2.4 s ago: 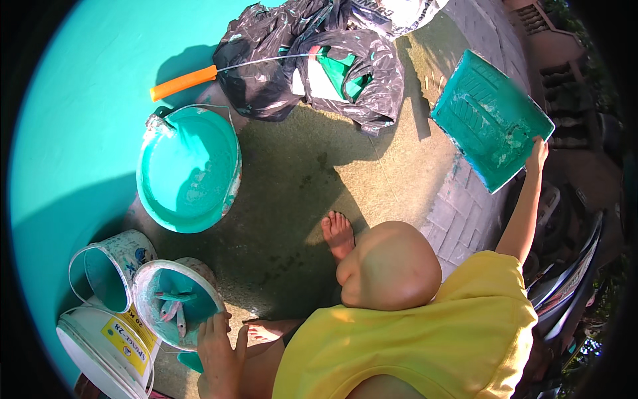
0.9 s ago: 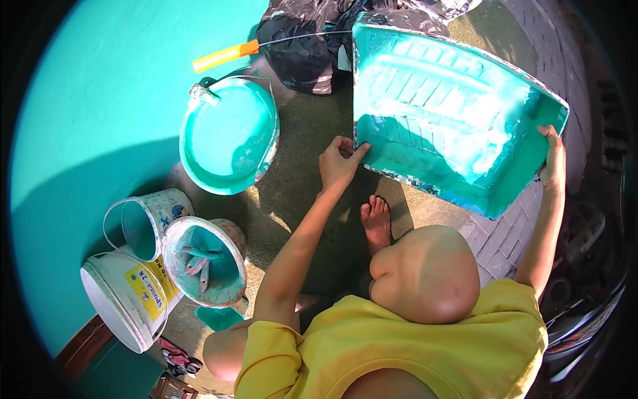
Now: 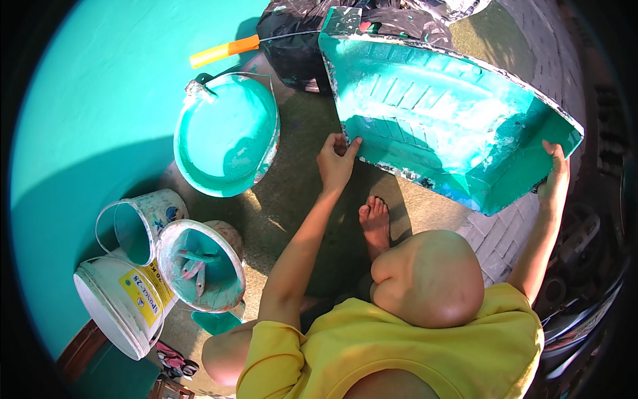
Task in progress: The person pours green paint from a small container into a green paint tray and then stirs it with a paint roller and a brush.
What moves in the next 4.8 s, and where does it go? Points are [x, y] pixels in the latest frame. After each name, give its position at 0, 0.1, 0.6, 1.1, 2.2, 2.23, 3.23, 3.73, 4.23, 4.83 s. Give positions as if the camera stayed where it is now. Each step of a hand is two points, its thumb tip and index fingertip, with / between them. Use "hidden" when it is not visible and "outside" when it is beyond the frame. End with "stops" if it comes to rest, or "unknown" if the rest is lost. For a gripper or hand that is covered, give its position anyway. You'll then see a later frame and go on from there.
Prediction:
green paint tray: [449, 122] [451, 122] [449, 122] [428, 135] [465, 132] [460, 133] [347, 182] stops
left hand: [360, 140]/[346, 142] [361, 142]/[349, 142] [355, 157]/[348, 144] [351, 147]/[342, 145] [283, 186]/[278, 156] [283, 186]/[278, 156] [173, 182]/[201, 173] [169, 170]/[199, 159] [176, 184]/[211, 169] [166, 170]/[183, 164]
right hand: [548, 139]/[546, 133] [550, 142]/[548, 134] [551, 141]/[548, 134] [550, 179]/[553, 163] [528, 189]/[518, 181] [521, 193]/[511, 184] [225, 80]/[261, 63] [207, 89]/[247, 69] [260, 83]/[270, 92] [242, 68]/[254, 83]

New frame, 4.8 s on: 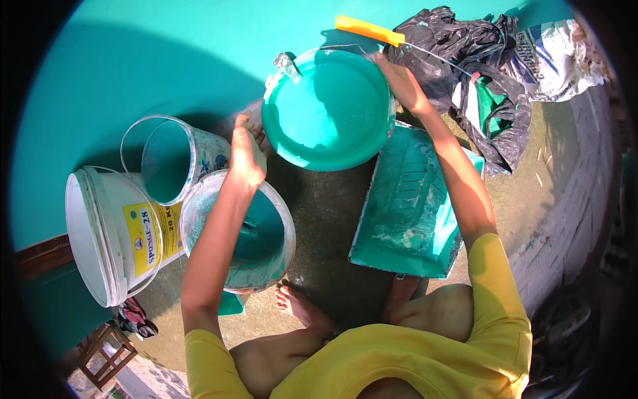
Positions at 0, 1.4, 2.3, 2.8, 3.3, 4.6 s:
small bucket of green paint: [328, 110] [329, 131] [448, 178] [459, 178] [459, 179] [472, 181]
paint-covered brush: [288, 67] [252, 105] [397, 107] [420, 117] [421, 122] [455, 114]
left hand: [245, 111]/[256, 118] [249, 93]/[260, 105] [405, 109]/[400, 124] [432, 121]/[414, 132] [428, 123]/[416, 128] [470, 138]/[439, 123]
right hand: [376, 55]/[372, 75] [383, 98]/[389, 100] [506, 160]/[504, 158] [512, 165]/[511, 164] [512, 169]/[511, 168] [531, 172]/[528, 171]

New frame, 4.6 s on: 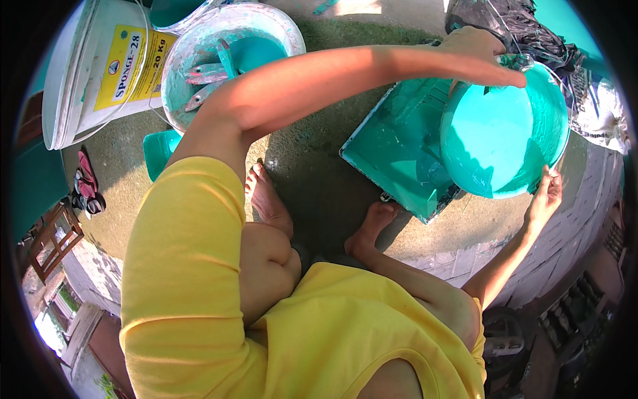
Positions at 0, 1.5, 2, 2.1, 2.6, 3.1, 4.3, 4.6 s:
small bucket of green paint: [504, 130] [499, 133] [498, 131] [499, 131] [501, 130] [498, 131] [495, 133] [489, 131]
paint-covered brush: [512, 64] [500, 60] [501, 60] [502, 61] [506, 62] [504, 63] [500, 63] [490, 61]
left hand: [521, 88]/[491, 66] [519, 83]/[480, 74] [514, 85]/[477, 73] [513, 85]/[478, 73] [514, 88]/[485, 76] [513, 87]/[482, 76] [508, 87]/[476, 77] [504, 83]/[463, 74]
right hand: [546, 170]/[544, 168] [549, 167]/[545, 160] [543, 161]/[540, 162] [543, 160]/[540, 163] [546, 163]/[543, 165] [544, 163]/[540, 166] [543, 163]/[539, 165] [538, 160]/[534, 161]

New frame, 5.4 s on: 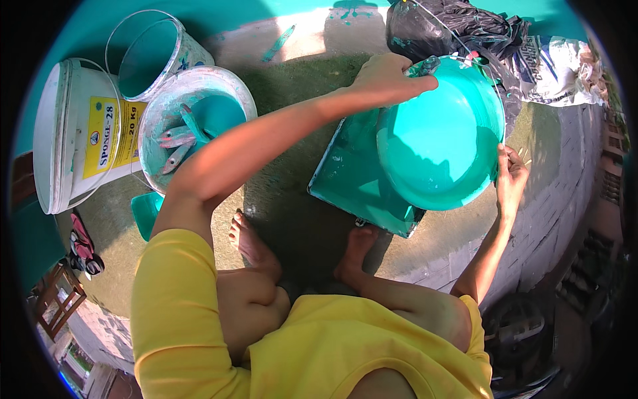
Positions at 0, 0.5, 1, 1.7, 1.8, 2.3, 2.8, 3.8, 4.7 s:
small bucket of green paint: [441, 134] [440, 135] [440, 136] [446, 137] [444, 137] [446, 136] [441, 135] [346, 46] [307, 43]
paint-covered brush: [423, 68] [423, 68] [422, 69] [433, 68] [433, 68] [435, 68] [425, 67] [284, 9] [247, 31]
left hand: [435, 86]/[399, 90] [432, 87]/[398, 90] [428, 90]/[396, 90] [439, 94]/[404, 92] [441, 94]/[406, 92] [440, 94]/[403, 92] [429, 91]/[395, 92] [293, 11]/[290, 31] [249, 25]/[247, 44]
right hand: [500, 146]/[498, 148] [500, 144]/[497, 143] [499, 145]/[501, 142] [504, 140]/[504, 133] [505, 141]/[506, 135] [504, 142]/[505, 137] [502, 139]/[502, 133] [415, 18]/[414, 13] [346, 14]/[350, 11]

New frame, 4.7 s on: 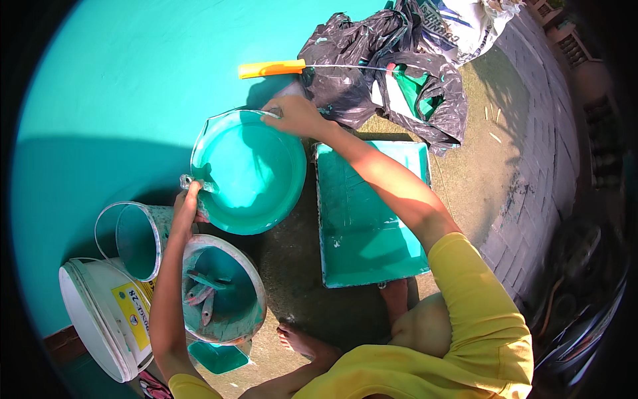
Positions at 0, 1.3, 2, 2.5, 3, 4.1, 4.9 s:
paint roller with orange handle: [324, 66] [353, 44] [551, 68] [515, 200] [504, 265] [456, 275] [453, 278]
left hand: [196, 178]/[205, 190] [276, 320]/[260, 310] [345, 258]/[336, 239] [323, 247]/[314, 241] [324, 248]/[312, 235] [324, 242]/[316, 236] [345, 253]/[337, 249]
right hand: [262, 121]/[265, 111] [329, 41]/[332, 30] unknown

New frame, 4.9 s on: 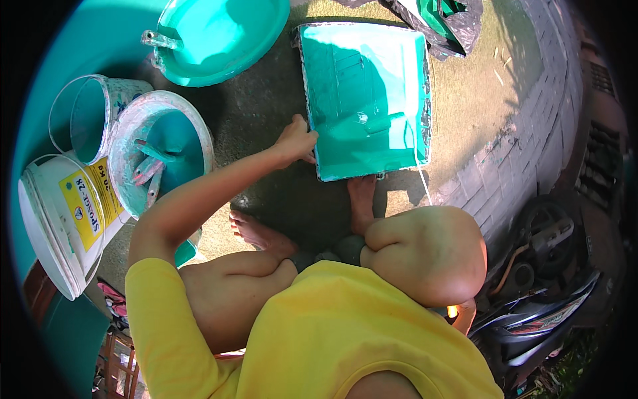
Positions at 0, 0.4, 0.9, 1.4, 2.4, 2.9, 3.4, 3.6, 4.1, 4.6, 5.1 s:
green paint tray: [365, 102] [368, 102] [368, 101] [364, 102] [357, 92] [361, 95] [364, 93] [357, 91] stops
paint roller with orange handle: [427, 195] [427, 195] [427, 194] [440, 183] [504, 171] [550, 147] outside outside outside stops
black plastic bag with green contents: [442, 20] [442, 20] [442, 20] [442, 20] [442, 20] [442, 20] [442, 20] [442, 20] [448, 5] [442, 8] [453, 3]
left hand: [316, 132]/[307, 129] [315, 132]/[307, 128] [316, 132]/[307, 127] [311, 91]/[302, 90] [295, 84]/[290, 83] [300, 85]/[296, 82] [301, 86]/[294, 87] [293, 88]/[285, 87] [291, 111]/[280, 94] [385, 72]/[384, 52] [452, 16]/[439, 5]
right hand: [430, 255]/[429, 251] [459, 294]/[455, 291] [443, 273]/[440, 271] [393, 205]/[394, 202] [556, 212]/[554, 208] unknown

